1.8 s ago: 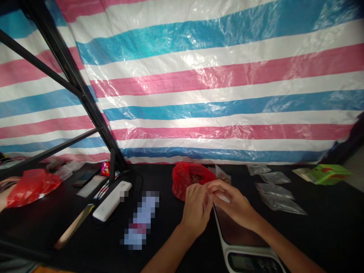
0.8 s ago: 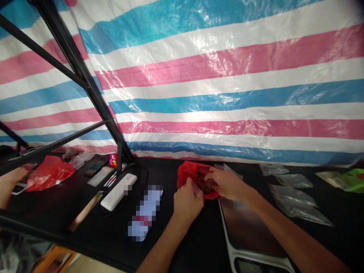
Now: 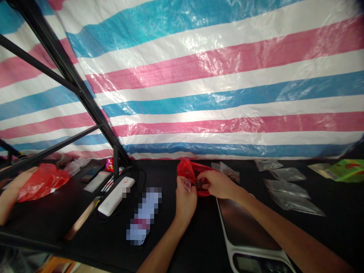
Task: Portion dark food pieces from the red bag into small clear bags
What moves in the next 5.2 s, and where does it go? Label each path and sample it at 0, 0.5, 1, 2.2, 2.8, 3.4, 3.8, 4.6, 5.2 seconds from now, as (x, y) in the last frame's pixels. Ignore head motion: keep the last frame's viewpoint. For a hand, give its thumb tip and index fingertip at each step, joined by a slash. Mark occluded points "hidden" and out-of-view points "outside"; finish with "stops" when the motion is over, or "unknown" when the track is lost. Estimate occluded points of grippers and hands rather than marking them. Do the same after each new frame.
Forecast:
small clear zip bag: (186, 184) (185, 183) (194, 186) (192, 185) (192, 185) (194, 186) (188, 181) (185, 179) (193, 183)
small clear plastic scoop cup: (201, 183) (199, 178) (202, 179) (194, 181) (194, 181) (197, 181) (202, 169) (202, 181) hidden
left hand: (191, 188)/(189, 182) (189, 183)/(186, 179) (197, 184)/(196, 184) (200, 183)/(196, 176) (203, 183)/(196, 176) (206, 184)/(196, 169) (195, 177)/(194, 176) (192, 177)/(187, 172) (199, 183)/(196, 177)
right hand: (205, 187)/(198, 184) (204, 180)/(197, 177) (206, 182)/(197, 181) (197, 183)/(184, 179) (202, 181)/(185, 178) (205, 183)/(186, 183) (206, 169)/(197, 169) (210, 217)/(209, 223) (202, 174)/(196, 176)

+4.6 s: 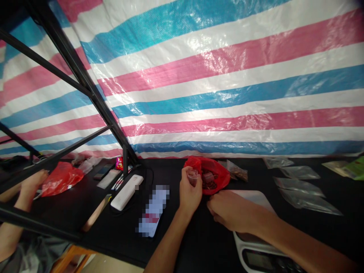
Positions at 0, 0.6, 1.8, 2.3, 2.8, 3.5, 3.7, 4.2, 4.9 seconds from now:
small clear zip bag: (192, 176) (200, 180) (186, 177) (185, 175) (187, 179) (181, 176) (185, 176) (198, 179) (198, 180)
small clear plastic scoop cup: (209, 178) hidden (207, 177) (205, 178) (201, 179) (200, 174) (205, 170) (206, 175) (201, 176)
left hand: (199, 175)/(194, 170) (206, 180)/(203, 174) (189, 178)/(187, 174) (191, 177)/(187, 174) (193, 177)/(189, 175) (187, 172)/(183, 172) (190, 171)/(186, 169) (201, 184)/(199, 171) (205, 178)/(199, 168)
right hand: (218, 213)/(217, 219) (209, 171)/(203, 173) (211, 180)/(204, 175) (211, 184)/(204, 182) (205, 186)/(201, 188) (203, 178)/(200, 175) (205, 173)/(203, 171) (209, 179)/(203, 179) (207, 175)/(194, 175)

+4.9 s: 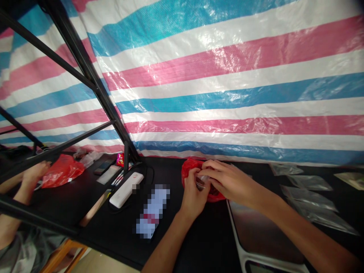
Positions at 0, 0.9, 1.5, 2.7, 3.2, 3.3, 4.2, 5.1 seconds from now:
small clear zip bag: (200, 183) (194, 183) (193, 181) (187, 177) (198, 181) stops
small clear plastic scoop cup: (204, 178) (210, 177) (210, 179) (208, 178) (206, 177) (206, 178) (206, 177) (208, 171)
left hand: (208, 181)/(202, 170) (196, 185)/(192, 176) (197, 185)/(195, 182) (191, 171)/(185, 166) (205, 181)/(197, 167) stops
right hand: (211, 178)/(197, 177) (214, 179)/(209, 174) (215, 184)/(211, 179) (209, 179)/(206, 177) (210, 180)/(204, 176) (211, 180)/(204, 178) (209, 179)/(201, 174) (212, 173)/(206, 169)

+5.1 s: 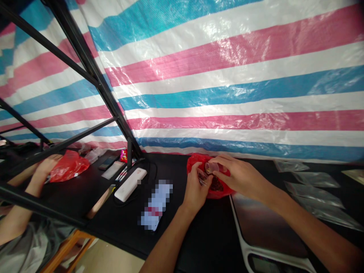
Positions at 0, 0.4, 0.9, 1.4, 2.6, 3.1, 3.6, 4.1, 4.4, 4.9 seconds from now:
small clear zip bag: (202, 178) (196, 176) (202, 180) (212, 174) (268, 223) (268, 223) (259, 212) (217, 176) (213, 176) (227, 177)
small clear plastic scoop cup: (212, 168) (211, 175) hidden hidden hidden hidden (212, 178) stops
left hand: (211, 177)/(202, 164) (203, 172)/(192, 160) (207, 181)/(198, 162) (219, 188)/(203, 164) (215, 180)/(220, 183) (214, 181)/(218, 184) (203, 175)/(207, 177) (192, 170)/(196, 174) stops
right hand: (215, 169)/(209, 165) (212, 172)/(204, 164) (208, 180)/(205, 183) (225, 169)/(220, 171) (269, 182)/(259, 183) (268, 181)/(258, 180) (255, 218)/(253, 199) (220, 180)/(210, 169) (218, 180)/(208, 170) (223, 180)/(219, 167)

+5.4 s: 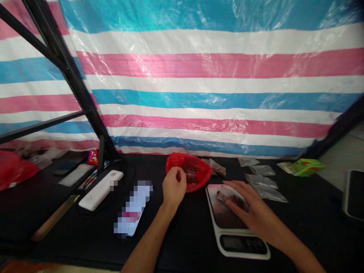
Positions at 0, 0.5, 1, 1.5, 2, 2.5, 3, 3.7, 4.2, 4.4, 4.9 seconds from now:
small clear zip bag: (230, 198) (232, 202) (232, 202) (232, 202) (225, 195) (194, 173) (193, 173) (235, 205) (235, 205) (235, 205) (232, 200)
left hand: (181, 170)/(184, 174) (190, 175)/(194, 179) (190, 176)/(195, 180) (192, 177)/(196, 181) (190, 176)/(194, 179) (176, 168)/(180, 172) (176, 168)/(180, 172) (180, 170)/(184, 173) (184, 171)/(187, 175) stops
right hand: (228, 199)/(223, 183) (247, 180)/(242, 178) (239, 184)/(234, 183) (226, 176)/(220, 177) (222, 197)/(217, 183) (198, 175)/(187, 165) (195, 175)/(186, 166) (233, 180)/(227, 171) (244, 176)/(239, 176) (240, 178)/(236, 179) (231, 196)/(227, 187)

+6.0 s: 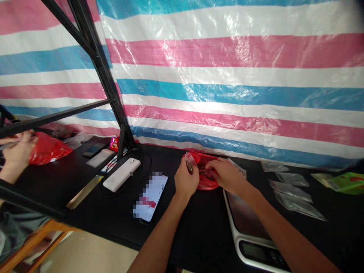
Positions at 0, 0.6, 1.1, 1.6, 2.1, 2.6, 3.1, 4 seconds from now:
small clear zip bag: (189, 164) (192, 164) (198, 169) (204, 173) (199, 168) (238, 177) (253, 210) (253, 210)
small clear plastic scoop cup: (208, 173) (207, 175) (214, 164) (211, 166) (210, 172) stops
left hand: (194, 166)/(191, 162) (195, 166)/(194, 165) (201, 171)/(202, 163) (207, 175)/(208, 167) (203, 168)/(201, 160) (219, 183)/(214, 161) (206, 172)/(206, 160) (199, 168)/(205, 168)
right hand: (213, 171)/(205, 170) (211, 177)/(200, 174) (219, 168)/(215, 159) (221, 169)/(207, 164) (213, 167)/(206, 157) (251, 179)/(248, 176) (244, 179)/(239, 178) (253, 179)/(246, 184)

